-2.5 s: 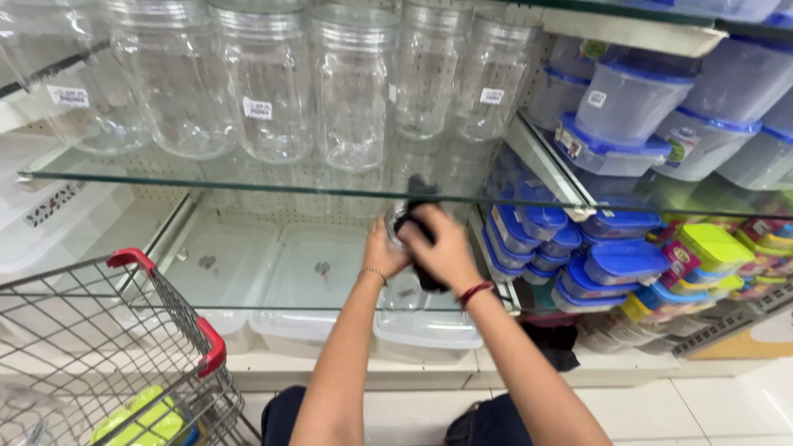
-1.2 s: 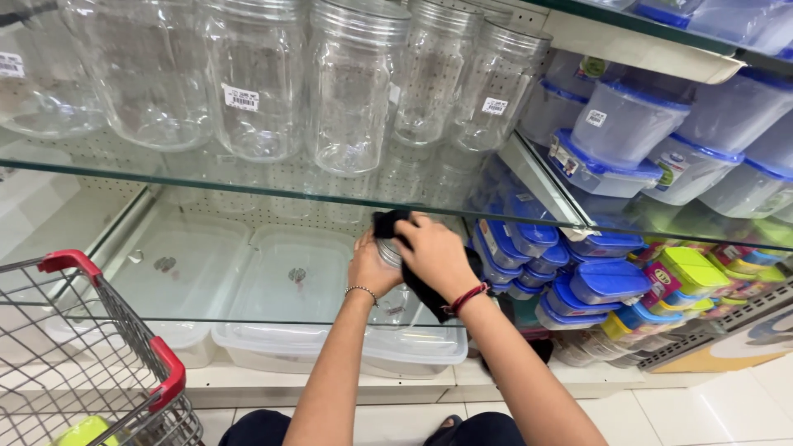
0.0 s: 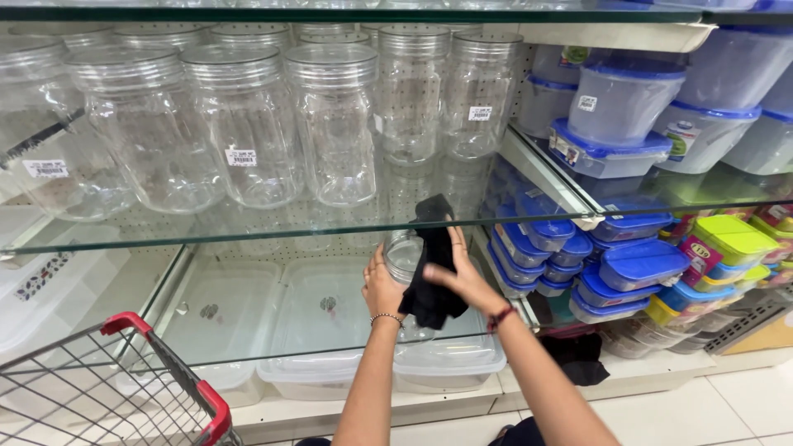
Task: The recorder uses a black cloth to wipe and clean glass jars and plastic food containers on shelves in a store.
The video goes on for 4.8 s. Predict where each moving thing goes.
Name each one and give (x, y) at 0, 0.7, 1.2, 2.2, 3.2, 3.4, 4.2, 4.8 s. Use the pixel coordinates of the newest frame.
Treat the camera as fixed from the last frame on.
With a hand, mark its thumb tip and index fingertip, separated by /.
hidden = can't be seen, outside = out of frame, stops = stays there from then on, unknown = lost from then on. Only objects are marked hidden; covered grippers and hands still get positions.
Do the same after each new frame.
black cloth: (434, 279) (430, 286) (432, 298) (431, 349) (447, 328) (443, 346) (449, 285) (446, 339)
clear lidded jar: (408, 279) (408, 285) (409, 285) (396, 286) (417, 298) (415, 297) (408, 300) (411, 306)
left hand: (420, 268)/(383, 241) (419, 228)/(378, 229) (433, 238)/(391, 223) (430, 252)/(391, 240) (450, 268)/(429, 231) (456, 262)/(436, 236) (445, 251)/(419, 243) (447, 278)/(409, 227)
right hand: (428, 272)/(452, 223) (435, 279)/(445, 252) (446, 256)/(428, 253) (438, 321)/(431, 321) (453, 289)/(440, 285) (448, 309)/(440, 309) (458, 262)/(453, 254) (452, 300)/(438, 307)

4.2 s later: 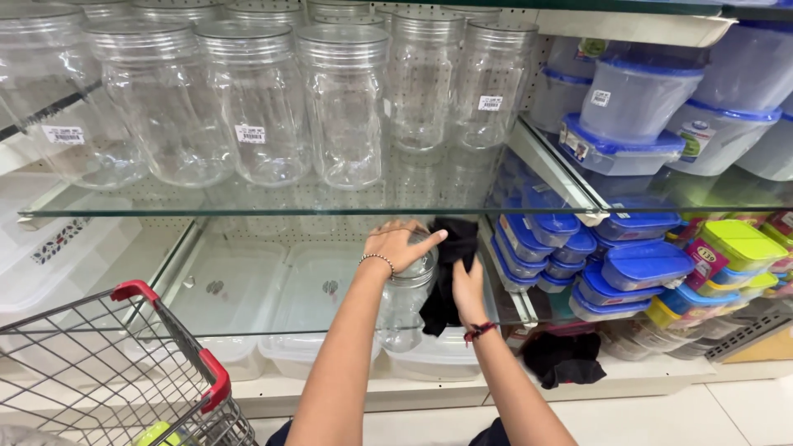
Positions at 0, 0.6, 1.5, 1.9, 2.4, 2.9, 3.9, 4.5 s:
black cloth: (449, 275) (444, 329) (440, 293) (437, 273) (433, 330) (448, 332) (440, 340) (361, 322)
clear lidded jar: (406, 287) (405, 290) (397, 285) (394, 283) (395, 286) (414, 296) (405, 289) (293, 273)
left hand: (444, 240)/(421, 232) (445, 267)/(411, 215) (423, 234)/(408, 220) (426, 250)/(404, 195) (433, 261)/(405, 219) (446, 264)/(443, 250) (414, 234)/(415, 232) (336, 316)/(276, 297)
right hand: (459, 253)/(455, 244) (452, 291)/(438, 296) (455, 274)/(451, 266) (443, 247)/(437, 248) (434, 298)/(428, 298) (452, 300)/(446, 295) (439, 305)/(434, 303) (338, 330)/(358, 292)

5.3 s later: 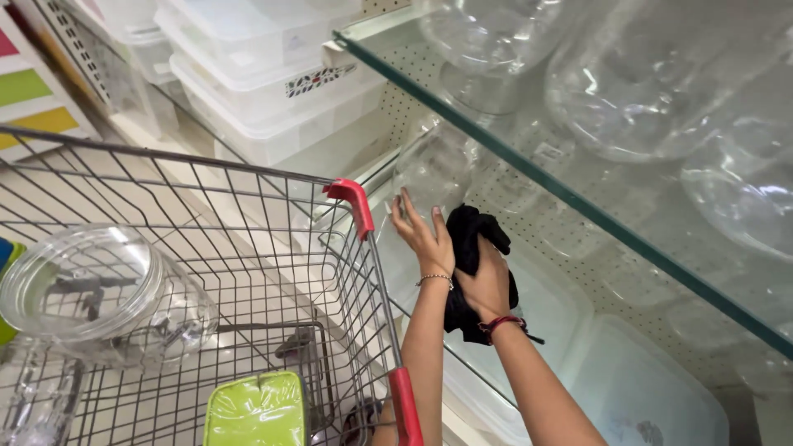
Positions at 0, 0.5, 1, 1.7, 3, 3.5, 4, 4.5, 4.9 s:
black cloth: (473, 266) (476, 257) (483, 316) (291, 291) (379, 277) outside outside outside outside
clear lidded jar: (434, 173) (449, 162) stops
clear lidded jar: (114, 300) (114, 300) (114, 300) (114, 300) (291, 204) (715, 416) (752, 440) outside outside
left hand: (436, 209)/(402, 189) (433, 214)/(404, 194) (475, 309)/(459, 284) (222, 230)/(211, 223) (259, 45)/(246, 73) (644, 296)/(593, 261) (716, 382)/(698, 300) (745, 433)/(723, 314) outside/(721, 344)
right hand: (453, 264)/(478, 232) (457, 262)/(479, 234) (484, 319)/(498, 305) (281, 229)/(325, 200) (440, 169)/(418, 167) outside/(739, 396) outside (758, 441)/(766, 386) (748, 380)/(756, 342)

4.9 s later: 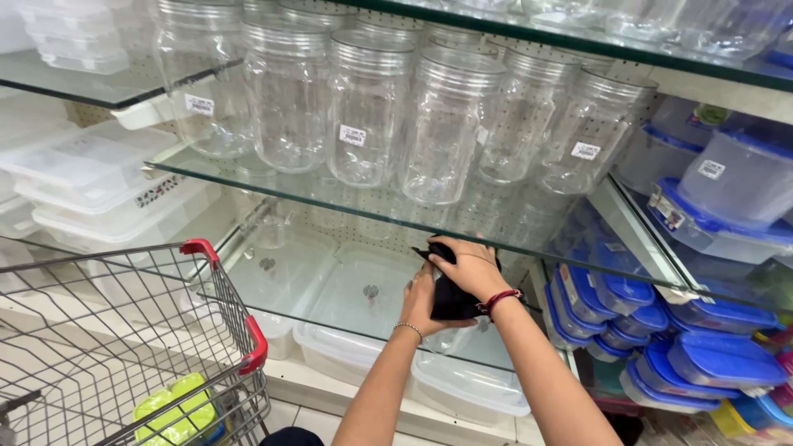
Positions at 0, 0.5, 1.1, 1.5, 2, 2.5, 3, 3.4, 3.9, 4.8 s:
black cloth: (456, 285) (468, 288) (458, 281) (458, 278) (473, 284) (442, 305) (435, 318) (434, 332) (471, 300) (445, 340)
clear lidded jar: (446, 316) (449, 301) (451, 307) (449, 306) (451, 306) (412, 285) (416, 279) (415, 281) (433, 298) (434, 297)
left hand: (473, 323)/(434, 252) (472, 320)/(428, 249) (473, 324)/(432, 254) (472, 322)/(429, 255) (465, 329)/(430, 258) (417, 235)/(397, 234) (427, 247)/(403, 236) (457, 252)/(404, 229) (470, 265)/(443, 238) (475, 284)/(462, 251)
right hand: (431, 259)/(431, 241) (454, 260)/(461, 245) (436, 251)/(439, 238) (444, 243)/(453, 233) (472, 242)/(491, 243) (457, 266)/(463, 257) (450, 307)/(462, 300) (444, 310)/(452, 305) (504, 280)/(496, 274) (463, 309)/(460, 308)

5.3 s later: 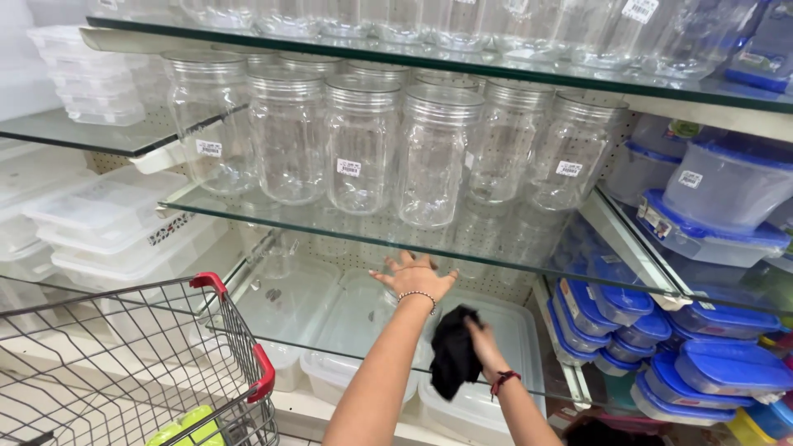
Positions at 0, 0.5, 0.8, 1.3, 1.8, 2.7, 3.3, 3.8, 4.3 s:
black cloth: (455, 351) (435, 326) (429, 366) (428, 365) (470, 366) (429, 373) (444, 305) (413, 287) (426, 311)
clear lidded jar: (413, 310) (403, 305) (406, 312) (406, 311) (392, 311) (413, 320) (409, 316) (395, 308) (399, 313)
left hand: (456, 277)/(427, 262) (442, 279)/(420, 256) (446, 293)/(427, 264) (442, 297)/(435, 270) (443, 284)/(403, 252) (444, 290)/(418, 261) (430, 282)/(407, 266) (379, 278)/(359, 246) (384, 275)/(383, 255)
right hand: (464, 321)/(469, 328) (446, 298)/(443, 289) (440, 332)/(442, 325) (437, 330)/(441, 321) (479, 343)/(479, 339) (442, 333)/(430, 339) (464, 284)/(454, 275) (410, 287)/(409, 271) (410, 274)/(426, 254)

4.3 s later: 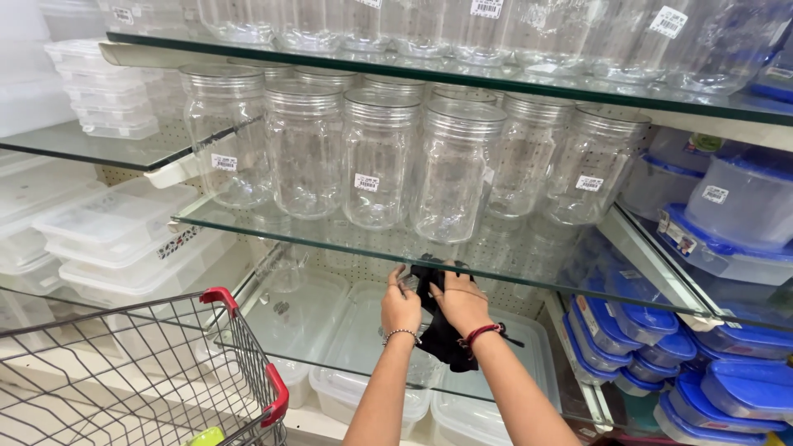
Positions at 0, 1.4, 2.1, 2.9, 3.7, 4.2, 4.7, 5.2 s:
black cloth: (446, 322) (445, 323) (440, 338) (395, 364) (383, 346) (379, 347) (399, 354) (278, 313)
clear lidded jar: (419, 325) (412, 317) (417, 318) (349, 293) (338, 263) stops
left hand: (403, 285)/(402, 265) (398, 281)/(390, 263) (404, 275)/(402, 265) (358, 324)/(317, 304) (331, 306)/(321, 297) (346, 324)/(337, 308) (389, 353)/(376, 350) (247, 287)/(232, 290)
right hand: (430, 285)/(445, 264) (425, 272)/(449, 278) (436, 301)/(467, 297) (382, 348)/(407, 321) (368, 328)/(384, 304) (370, 325)/(382, 308) (411, 365)/(402, 338) (276, 312)/(277, 274)

